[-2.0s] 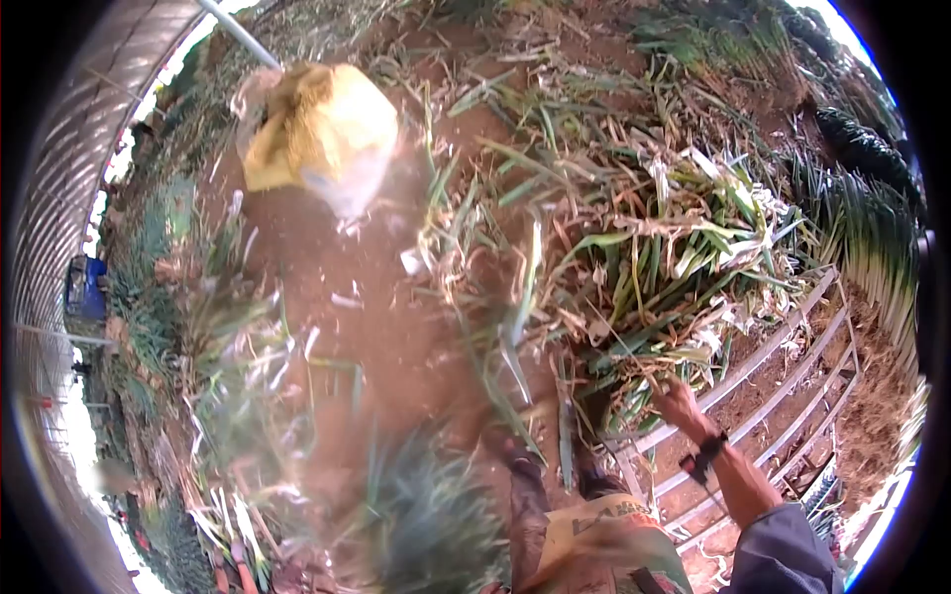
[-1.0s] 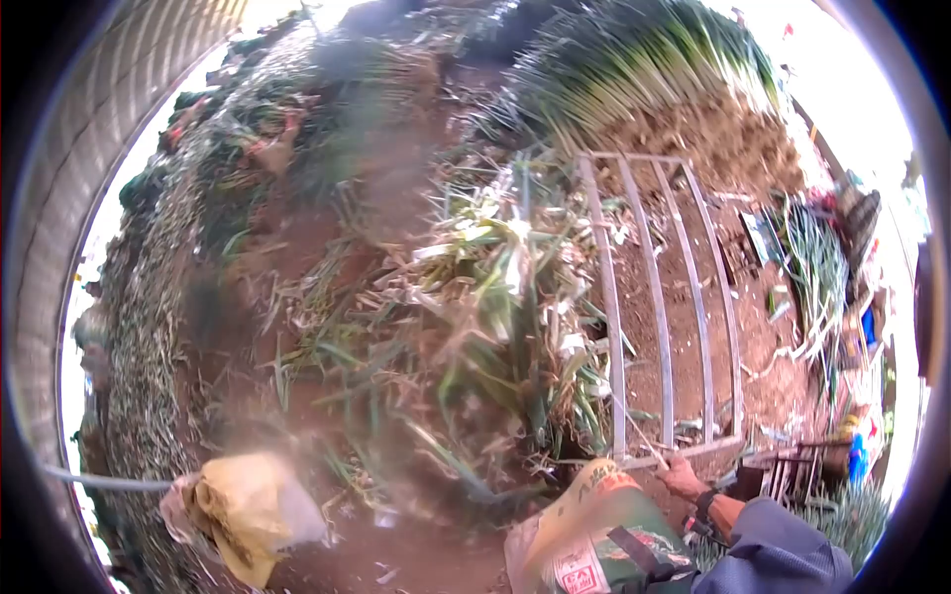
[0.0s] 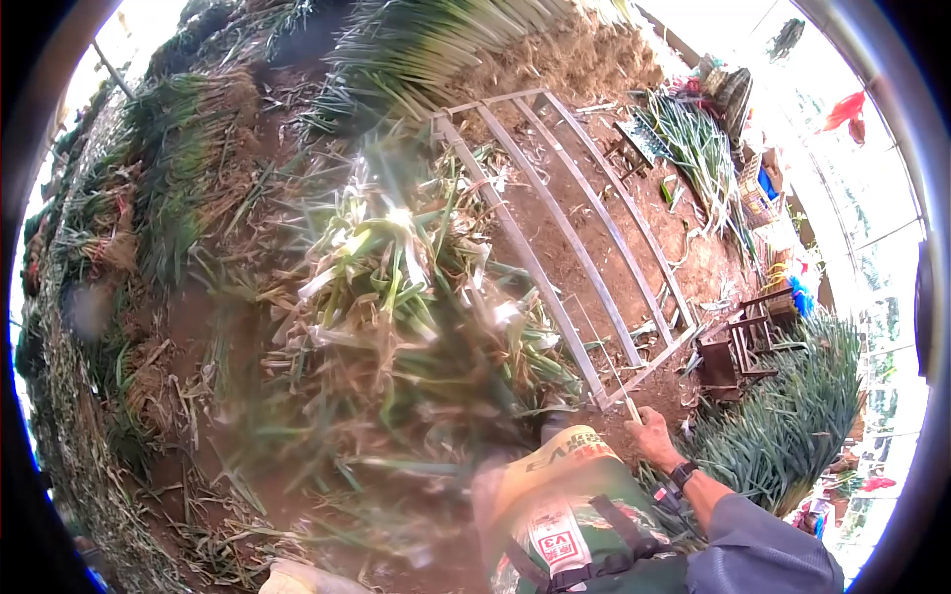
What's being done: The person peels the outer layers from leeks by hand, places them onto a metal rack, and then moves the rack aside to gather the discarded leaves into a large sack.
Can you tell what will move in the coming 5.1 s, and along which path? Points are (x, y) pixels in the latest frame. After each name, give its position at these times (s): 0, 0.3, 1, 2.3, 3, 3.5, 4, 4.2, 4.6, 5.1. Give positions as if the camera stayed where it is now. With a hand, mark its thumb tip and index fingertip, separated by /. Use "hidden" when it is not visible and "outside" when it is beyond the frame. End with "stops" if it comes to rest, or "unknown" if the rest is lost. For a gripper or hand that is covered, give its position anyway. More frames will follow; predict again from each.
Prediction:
long knife with wooden handle: (617, 371) (613, 370) (610, 365) (593, 236) (536, 147) (420, 93) (525, 172) (508, 146) (482, 114) (432, 100)

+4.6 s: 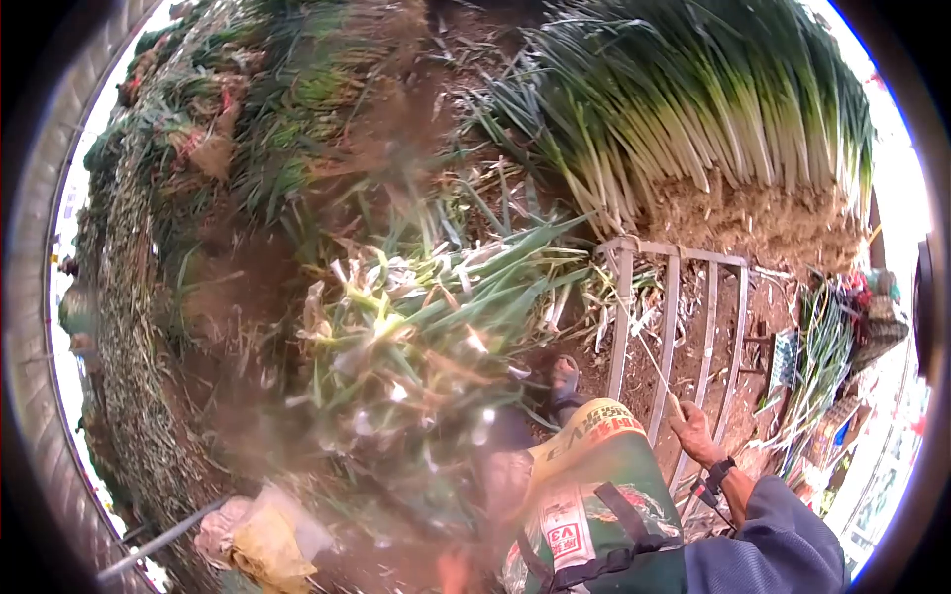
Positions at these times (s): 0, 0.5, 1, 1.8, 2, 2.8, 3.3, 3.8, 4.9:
long knife with wooden handle: (658, 373) (622, 341) (595, 282) (389, 248) (461, 200) (476, 162) (295, 201) (250, 232) (186, 293)
left hand: (468, 545)/(465, 539) (426, 507)/(427, 502) (402, 521)/(404, 514) outside (326, 592)/(327, 589) (320, 427)/(319, 425) (363, 492)/(368, 489) (341, 508)/(352, 505) (301, 455)/(309, 455)
right hand: (673, 419)/(676, 410) (644, 398)/(652, 390) (625, 324)/(630, 319) (423, 269)/(424, 262) (521, 237)/(528, 230) (518, 174)/(524, 174) (316, 211)/(321, 206) (273, 223)/(283, 216) (192, 276)/(194, 274)

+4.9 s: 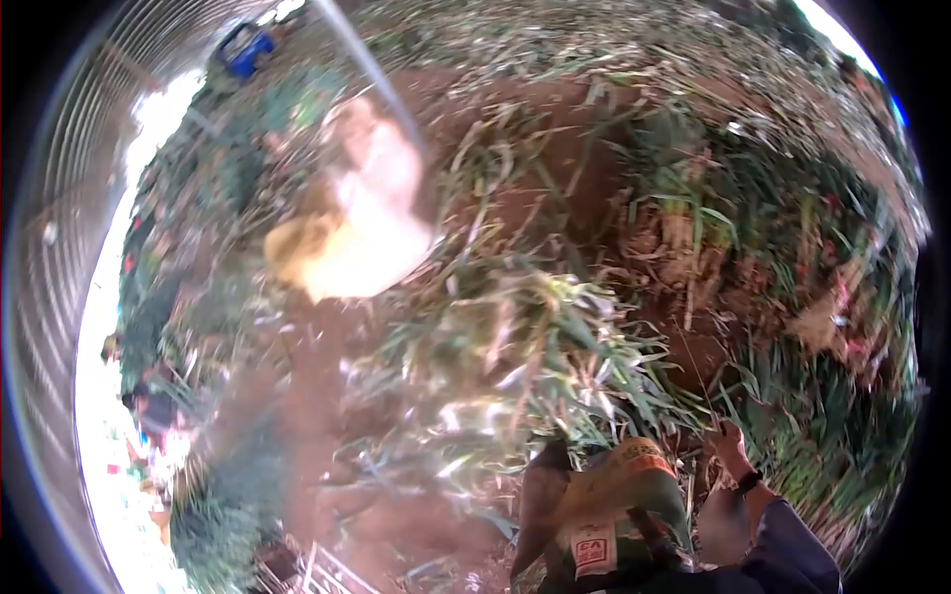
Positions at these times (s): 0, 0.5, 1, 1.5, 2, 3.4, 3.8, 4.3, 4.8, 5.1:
long knife with wooden handle: (701, 386) (625, 437) (599, 470) (507, 543) (466, 552) (419, 404) (413, 425) (446, 448) (479, 423) (441, 392)
left hand: (458, 557)/(456, 555) outside/(465, 593) outside outside outside (359, 560)/(365, 559) (320, 533)/(327, 532) (301, 510)/(306, 509) (317, 474)/(317, 467) (306, 483)/(311, 482)
right hand: (709, 432)/(709, 431) (647, 475)/(645, 470) (626, 502)/(623, 488) (532, 570)/(543, 563) (485, 574)/(495, 562) (432, 428)/(441, 423) (417, 455)/(423, 455) (439, 476)/(449, 473) (468, 453)/(474, 452) (433, 420)/(441, 420)

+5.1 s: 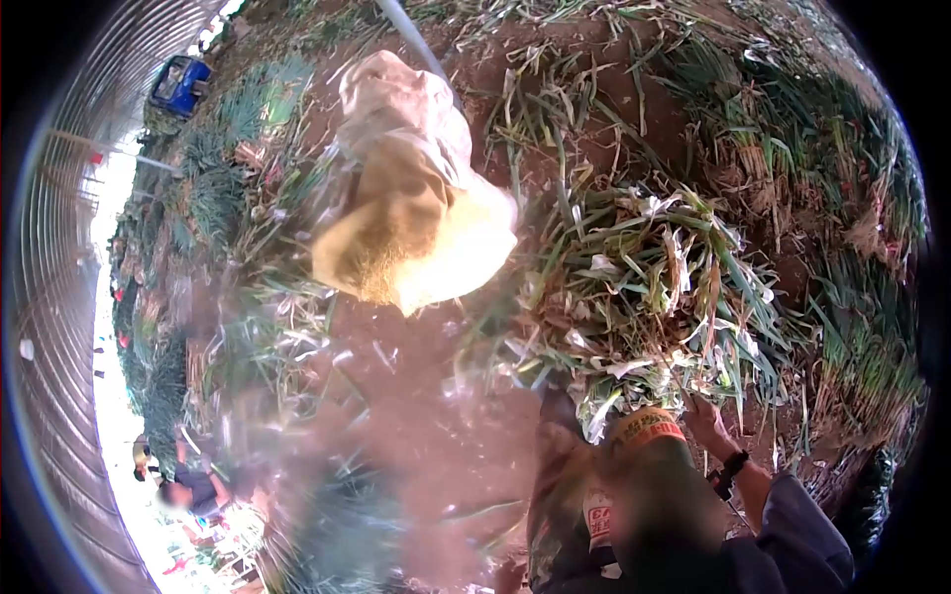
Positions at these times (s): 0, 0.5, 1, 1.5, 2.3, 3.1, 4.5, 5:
long knife with wooden handle: (682, 379) (620, 416) (599, 402) (651, 330) (655, 295) (649, 323) (625, 405) (625, 471)
left hand: (521, 552)/(520, 546) (438, 510)/(440, 505) (420, 484)/(423, 481) (434, 445)/(435, 445) (437, 379)/(439, 377) (419, 260)/(424, 262) (527, 211)/(532, 212) unknown
right hand: (687, 413)/(692, 409) (618, 444)/(621, 441) (591, 432)/(603, 421) (653, 354)/(658, 354) (657, 324)/(660, 325) (628, 358)/(630, 360) (547, 426)/(546, 429) unknown

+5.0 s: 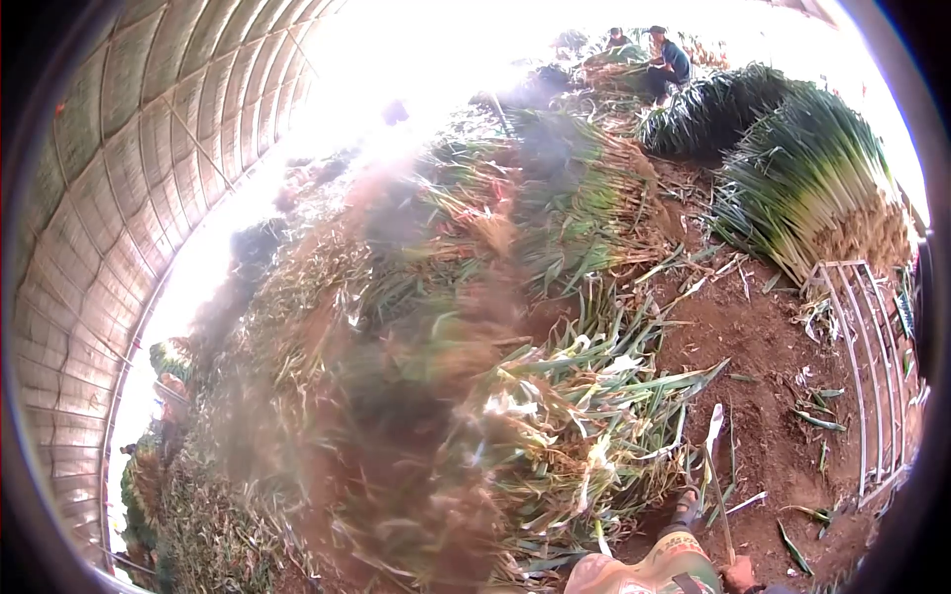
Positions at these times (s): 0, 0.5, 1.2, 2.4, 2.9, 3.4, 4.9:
long knife with wooden handle: (730, 480) (774, 451) hidden (768, 268) (759, 262) (729, 220) (680, 149)

